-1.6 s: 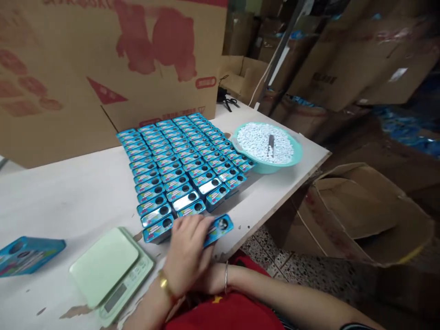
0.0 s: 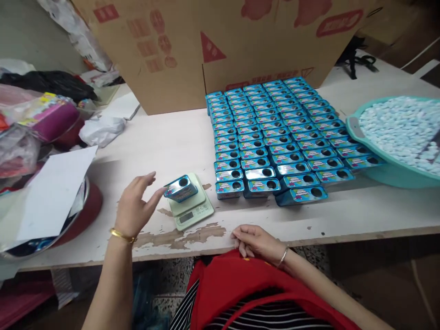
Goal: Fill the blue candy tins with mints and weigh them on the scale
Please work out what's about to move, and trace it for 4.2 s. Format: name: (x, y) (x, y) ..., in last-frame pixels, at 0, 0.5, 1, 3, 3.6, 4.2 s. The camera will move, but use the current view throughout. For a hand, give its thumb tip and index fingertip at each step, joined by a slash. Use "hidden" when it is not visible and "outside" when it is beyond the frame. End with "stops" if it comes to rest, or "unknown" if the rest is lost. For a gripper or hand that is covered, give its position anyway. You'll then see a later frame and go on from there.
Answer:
small handful of white mints: hidden (227, 229) (198, 195) hidden hidden (181, 174)
left hand: (165, 189)/(157, 173) (158, 220)/(156, 213) (160, 220)/(158, 214) (157, 219)/(157, 214) stops
right hand: (233, 232)/(234, 240) (216, 235)/(221, 236) (187, 200)/(192, 201) (291, 117)/(293, 112) (177, 182)/(175, 185) (176, 180)/(174, 181)

